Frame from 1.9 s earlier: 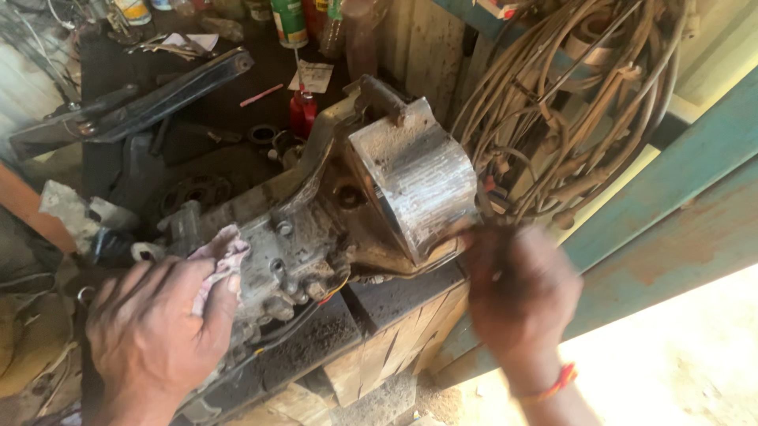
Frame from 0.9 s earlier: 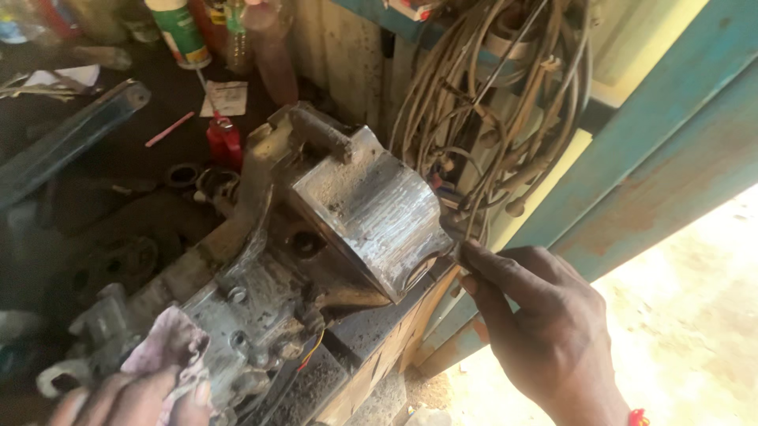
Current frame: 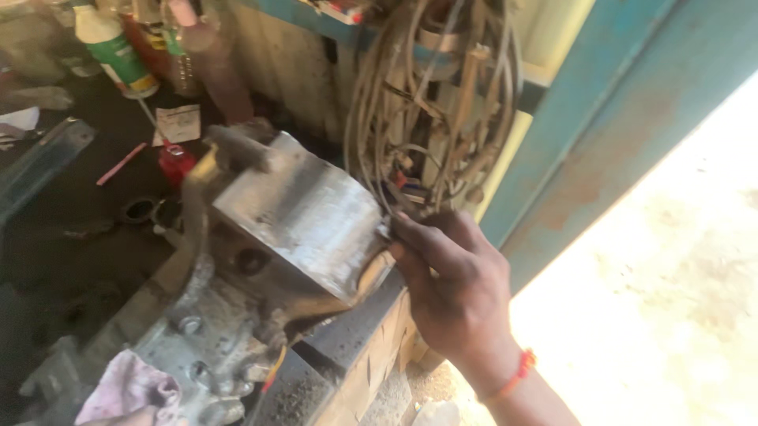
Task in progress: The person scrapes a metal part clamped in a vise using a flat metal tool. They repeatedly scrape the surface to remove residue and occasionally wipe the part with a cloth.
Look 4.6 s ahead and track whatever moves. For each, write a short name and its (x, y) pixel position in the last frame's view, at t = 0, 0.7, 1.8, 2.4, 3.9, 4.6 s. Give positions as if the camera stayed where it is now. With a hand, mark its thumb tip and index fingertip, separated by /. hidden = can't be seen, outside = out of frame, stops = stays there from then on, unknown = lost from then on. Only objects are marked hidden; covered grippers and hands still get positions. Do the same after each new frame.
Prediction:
pink cloth rag: (130, 388) (138, 377) (151, 393) (172, 381) (155, 392) (156, 390)
flat metal scraper blade: (387, 227) (386, 225) (383, 261) (362, 185) (316, 228) (331, 219)
left hand: (193, 404)/(170, 395) (185, 408)/(154, 404) (196, 422)/(167, 419) (202, 425)/(176, 418) outside outside
right hand: (399, 243)/(398, 216) (394, 237)/(395, 207) (386, 285)/(385, 253) (397, 212)/(374, 193) (364, 215)/(304, 236) (331, 222)/(312, 222)

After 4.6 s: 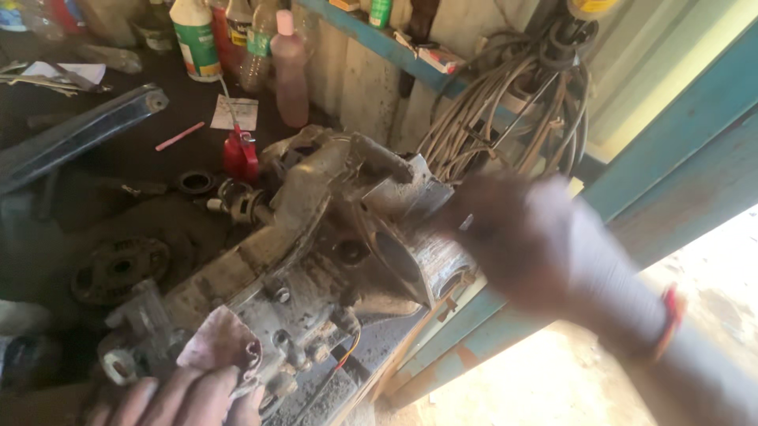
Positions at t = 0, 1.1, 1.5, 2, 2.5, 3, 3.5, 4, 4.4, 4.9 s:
pink cloth rag: (223, 346) (222, 346) (36, 275) (117, 254) (123, 216) stops
flat metal scraper blade: (456, 222) (468, 206) (460, 209) (430, 200) (434, 198) (440, 195) (473, 219) (419, 239) (469, 195) (419, 266)
left hand: (249, 386)/(224, 376) (240, 398)/(222, 385) (112, 279)/(108, 264) (152, 228)/(141, 221) (196, 188)/(191, 183) (220, 189)/(226, 183) (168, 239)/(178, 208) (178, 350)/(166, 330) (162, 349)/(157, 336) (203, 358)/(184, 330)
right hand: (456, 225)/(437, 223) (487, 209)/(484, 206) (470, 218)/(465, 213) (449, 218)/(455, 218) (453, 206)/(451, 211) (461, 204)/(458, 205) (502, 230)/(497, 223) (442, 249)/(423, 243) (497, 213)/(497, 208) (439, 281)/(437, 271)

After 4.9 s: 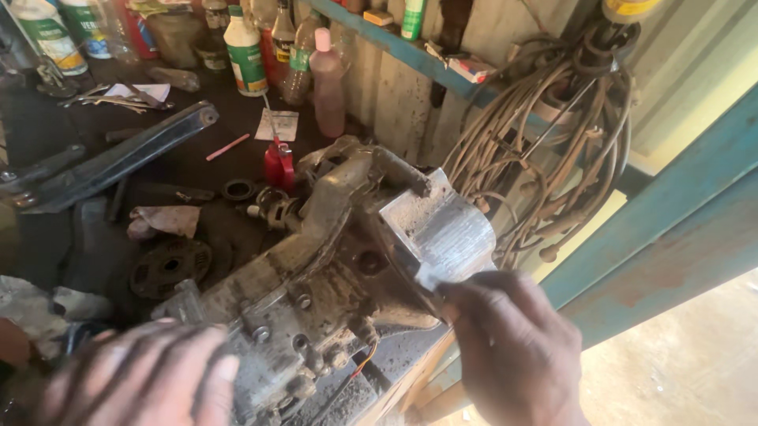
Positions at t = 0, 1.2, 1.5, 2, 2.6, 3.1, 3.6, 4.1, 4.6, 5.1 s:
flat metal scraper blade: (431, 283) (416, 247) (420, 242) (459, 274) (433, 286) (509, 348) (518, 374) (495, 357) (498, 323) (464, 291)
left hand: (223, 362)/(208, 334) (278, 380)/(262, 341) (276, 374)/(260, 342) (274, 368)/(261, 341) (271, 368)/(255, 345) (270, 365)/(261, 353) (278, 361)/(263, 358) (267, 375)/(255, 360) (261, 381)/(256, 363) (269, 378)/(261, 352)
right hand: (452, 299)/(449, 290) (443, 267)/(436, 262) (457, 258)/(435, 256) (471, 281)/(468, 276) (451, 302)/(447, 302) (521, 363)/(505, 351) (529, 375)/(514, 370) (508, 367)/(489, 355) (502, 378)/(510, 338) (451, 323)/(474, 282)

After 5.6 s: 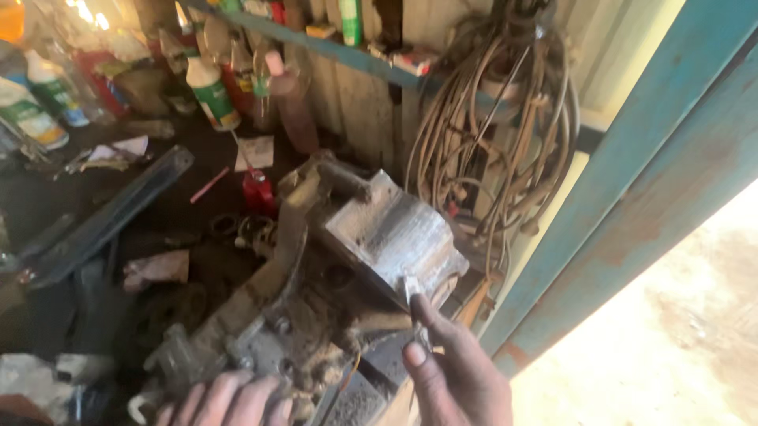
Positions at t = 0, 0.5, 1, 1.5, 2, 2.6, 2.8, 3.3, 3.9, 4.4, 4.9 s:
flat metal scraper blade: (416, 308) (453, 292) (457, 275) (455, 254) (444, 319) (444, 294) (424, 314) (427, 307) (424, 319) (435, 322) (432, 314)
right hand: (406, 341)/(424, 293) (445, 316)/(445, 266) (457, 308)/(456, 265) (457, 288)/(460, 246) (437, 338)/(441, 295) (445, 320)/(447, 285) (451, 306)/(451, 271) (433, 333)/(441, 294) (455, 300)/(458, 267) (427, 342)/(430, 304) (442, 354)/(439, 313)

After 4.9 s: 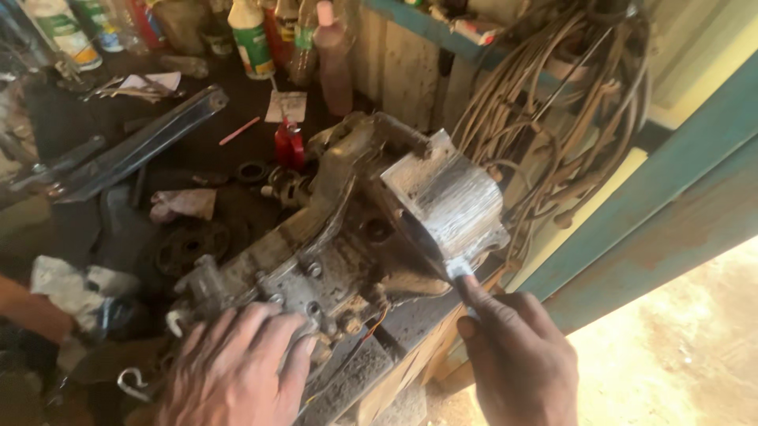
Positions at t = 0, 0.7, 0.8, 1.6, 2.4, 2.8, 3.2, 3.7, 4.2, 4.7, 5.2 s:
flat metal scraper blade: (462, 282) (448, 269) (440, 264) (490, 259) (486, 214) (457, 231) (471, 204) (434, 224) (435, 219) (435, 213) (471, 190)
left hand: (304, 346)/(293, 324) (302, 344)/(291, 330) (304, 342)/(292, 323) (301, 352)/(293, 326) (301, 342)/(293, 323) (306, 349)/(298, 326) (314, 352)/(305, 330) stops
right hand: (465, 321)/(470, 281) (466, 312)/(453, 271) (462, 306)/(446, 260) (487, 268)/(479, 241) (508, 248)/(484, 219) (490, 248)/(474, 214) (499, 231)/(476, 202) (507, 241)/(452, 223) (496, 236)/(455, 215) (509, 220)/(457, 205) (535, 191)/(473, 178)

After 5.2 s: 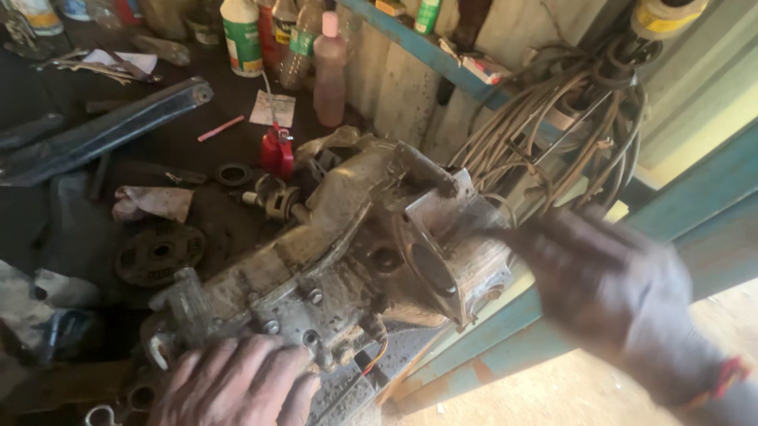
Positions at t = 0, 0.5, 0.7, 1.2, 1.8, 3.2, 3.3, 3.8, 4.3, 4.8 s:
flat metal scraper blade: (491, 234) (500, 237) (493, 216) (499, 217) (466, 240) (511, 204) (509, 202) (600, 175) (633, 102) (573, 115)
right hand: (553, 243)/(496, 225) (543, 250)/(508, 234) (546, 234)/(511, 220) (538, 234)/(501, 215) (538, 258)/(485, 241) (561, 207)/(511, 197) (562, 211)/(521, 198) (620, 194)/(604, 178) (676, 84)/(615, 114) (612, 57)/(566, 107)

